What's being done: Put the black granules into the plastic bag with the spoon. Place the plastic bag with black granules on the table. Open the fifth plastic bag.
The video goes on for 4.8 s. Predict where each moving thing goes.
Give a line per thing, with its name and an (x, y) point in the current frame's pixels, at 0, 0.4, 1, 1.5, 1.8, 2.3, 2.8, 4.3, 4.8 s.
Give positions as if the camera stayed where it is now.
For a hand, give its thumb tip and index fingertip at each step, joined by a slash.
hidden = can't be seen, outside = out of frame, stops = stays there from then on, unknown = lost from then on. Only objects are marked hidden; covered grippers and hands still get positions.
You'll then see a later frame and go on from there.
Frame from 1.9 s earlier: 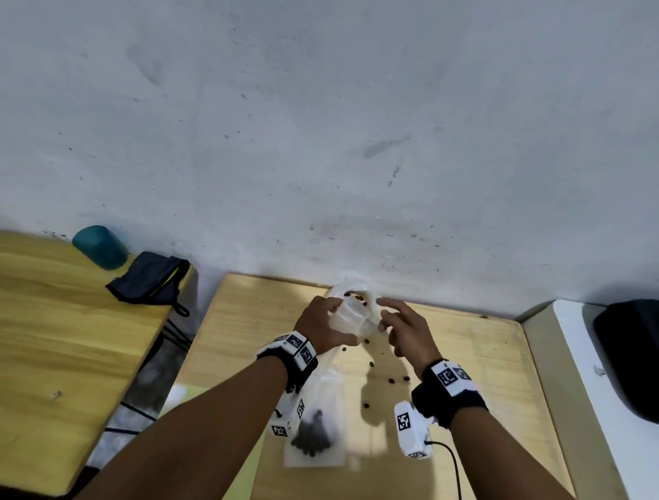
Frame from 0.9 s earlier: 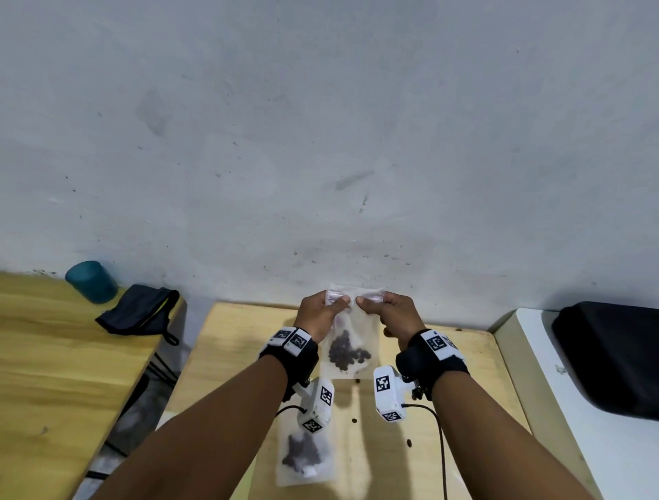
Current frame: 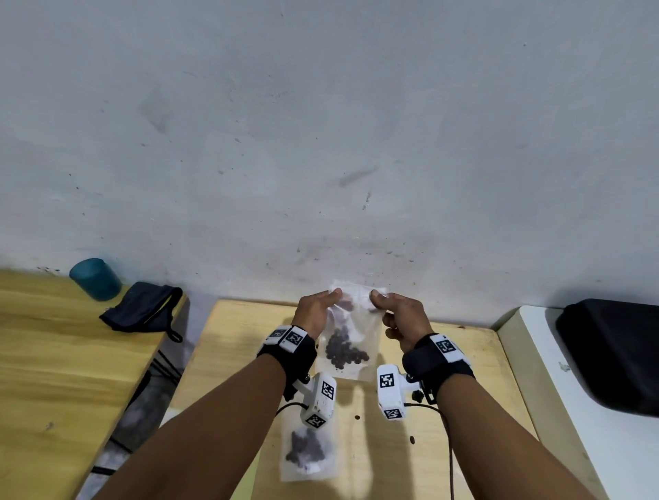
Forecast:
clear plastic bag with black granules: (350, 332) (349, 342) (330, 381) (309, 427) (309, 430) stops
clear empty plastic bag: hidden hidden hidden (481, 439) (481, 439) (481, 439) (479, 430) (343, 331) (349, 336)
left hand: (338, 289)/(350, 303) (333, 299)/(343, 308) (306, 372)/(313, 360) (282, 396)/(284, 390) (355, 391)/(359, 391) (467, 429)/(466, 424) (457, 415)/(457, 404) (339, 325)/(339, 333) (352, 315)/(342, 330)
right hand: (369, 293)/(380, 299) (375, 300)/(376, 309) (354, 380)/(344, 373) (332, 431)/(327, 411) (409, 418)/(410, 408) (492, 448)/(505, 435) (491, 423)/(498, 415) (346, 334)/(348, 335) (356, 328)/(358, 329)

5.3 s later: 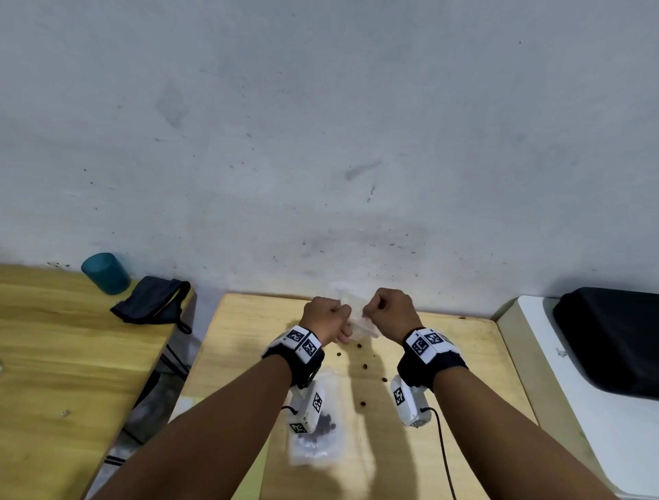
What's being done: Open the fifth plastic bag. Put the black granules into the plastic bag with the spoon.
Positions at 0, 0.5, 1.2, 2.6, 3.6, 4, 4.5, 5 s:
clear empty plastic bag: (356, 318) (358, 317) (353, 335) (339, 323) (339, 329) stops
metal spoon: hidden hidden hidden (363, 316) (367, 318) (368, 317) (373, 319) (371, 327)
left hand: (345, 312)/(347, 325) (374, 350)/(347, 284) (367, 359)/(355, 309) (348, 339)/(337, 313) (344, 353)/(336, 319) (344, 351)/(334, 317) (342, 350)/(333, 318) (341, 356)/(337, 323)
right hand: (368, 309)/(373, 315) (375, 318)/(368, 313) (364, 331)/(359, 333) (365, 317)/(371, 321) (377, 321)/(385, 327) (382, 317)/(388, 322) (386, 314)/(391, 317) (380, 322)/(382, 328)

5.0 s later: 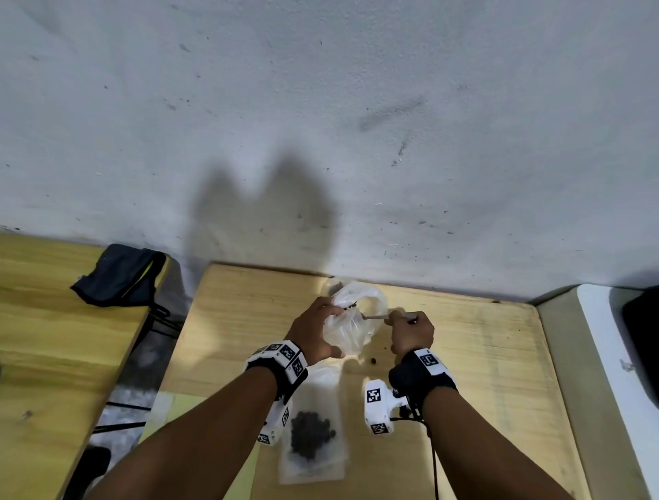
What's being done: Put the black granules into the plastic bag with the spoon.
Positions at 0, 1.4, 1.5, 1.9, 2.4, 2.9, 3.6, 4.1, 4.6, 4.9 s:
left hand: (344, 358)/(341, 314) (350, 364)/(353, 324) (347, 366)/(351, 325) (346, 350)/(340, 308) (344, 350)/(346, 309) (347, 351)/(344, 308) (349, 349)/(342, 309) (343, 346)/(336, 310) stops

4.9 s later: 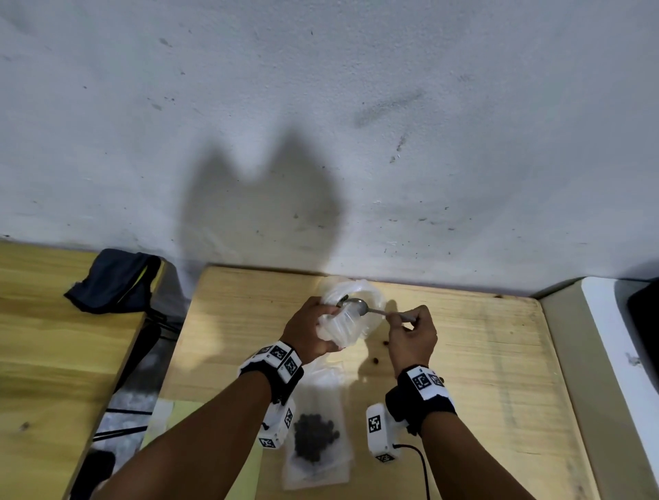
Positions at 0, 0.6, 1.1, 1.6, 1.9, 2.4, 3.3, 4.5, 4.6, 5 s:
clear empty plastic bag: (339, 328) (341, 328) (343, 333) (349, 336) (341, 326) (338, 324) (333, 334) (337, 334) (339, 336) (342, 342)
metal spoon: (380, 312) (379, 315) (378, 307) (375, 317) (375, 310) (409, 298) (378, 304) (385, 308) (382, 308) (370, 305)
left hand: (342, 351)/(335, 311) (343, 353)/(337, 314) (343, 356)/(338, 318) (347, 361)/(346, 322) (346, 353)/(336, 311) (348, 355)/(334, 310) (338, 366)/(333, 323) (338, 360)/(333, 319) (339, 362)/(336, 321) (339, 370)/(341, 327)
right hand: (396, 315)/(402, 323) (387, 309)/(389, 315) (377, 308)/(388, 318) (368, 316)/(378, 328) (385, 313)/(394, 321) (433, 302)/(444, 309) (386, 308)/(397, 318) (398, 312)/(403, 316) (394, 310)/(400, 317) (378, 307)/(389, 319)

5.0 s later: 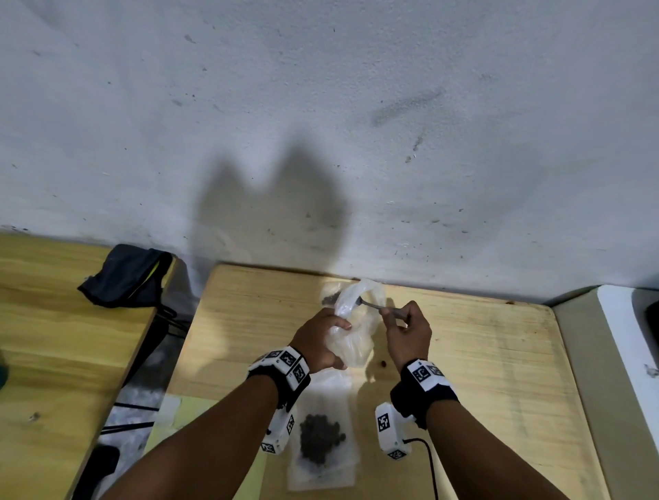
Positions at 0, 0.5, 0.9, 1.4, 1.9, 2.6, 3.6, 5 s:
clear empty plastic bag: (350, 343) (347, 336) (344, 329) (336, 321) (338, 323) (339, 323) (341, 322) (342, 318)
metal spoon: (380, 307) (385, 305) (382, 306) (396, 311) (382, 299) (372, 303) (372, 310) (408, 306)
left hand: (346, 371)/(350, 328) (346, 362)/(347, 319) (348, 354)/(344, 313) (339, 345)/(336, 309) (341, 345)/(335, 310) (340, 350)/(337, 310) (339, 347)/(340, 309) (347, 346)/(337, 306)
right hand: (387, 309)/(398, 322) (394, 308)/(406, 323) (397, 310)/(408, 320) (411, 310)/(418, 320) (385, 301)/(393, 314) (382, 307)/(390, 317) (379, 315)/(390, 328) (429, 311)/(438, 317)

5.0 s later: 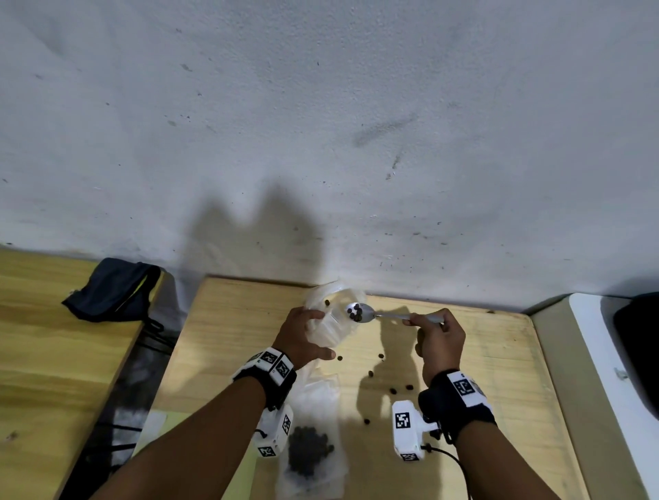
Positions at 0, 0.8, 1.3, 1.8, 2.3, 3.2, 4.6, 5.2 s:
clear empty plastic bag: (329, 329) (325, 347) (327, 344) (325, 334) (325, 342) (328, 347) (334, 360) (329, 334)
metal spoon: (392, 315) (368, 315) (368, 309) (378, 323) (370, 321) (367, 327) (355, 322) (373, 316)
left hand: (334, 356)/(325, 317) (316, 374)/(320, 332) (322, 371)/(322, 328) (327, 361)/(325, 321) (322, 369)/(326, 329) (323, 376)/(329, 333) (326, 383)/(336, 347) (334, 360)/(326, 320)
right hand: (413, 320)/(421, 325) (378, 317)/(388, 323) (380, 311)/(389, 318) (384, 320)/(394, 327) (381, 318)/(389, 323) (380, 322)/(387, 329) (363, 326)/(374, 335) (391, 324)/(404, 331)

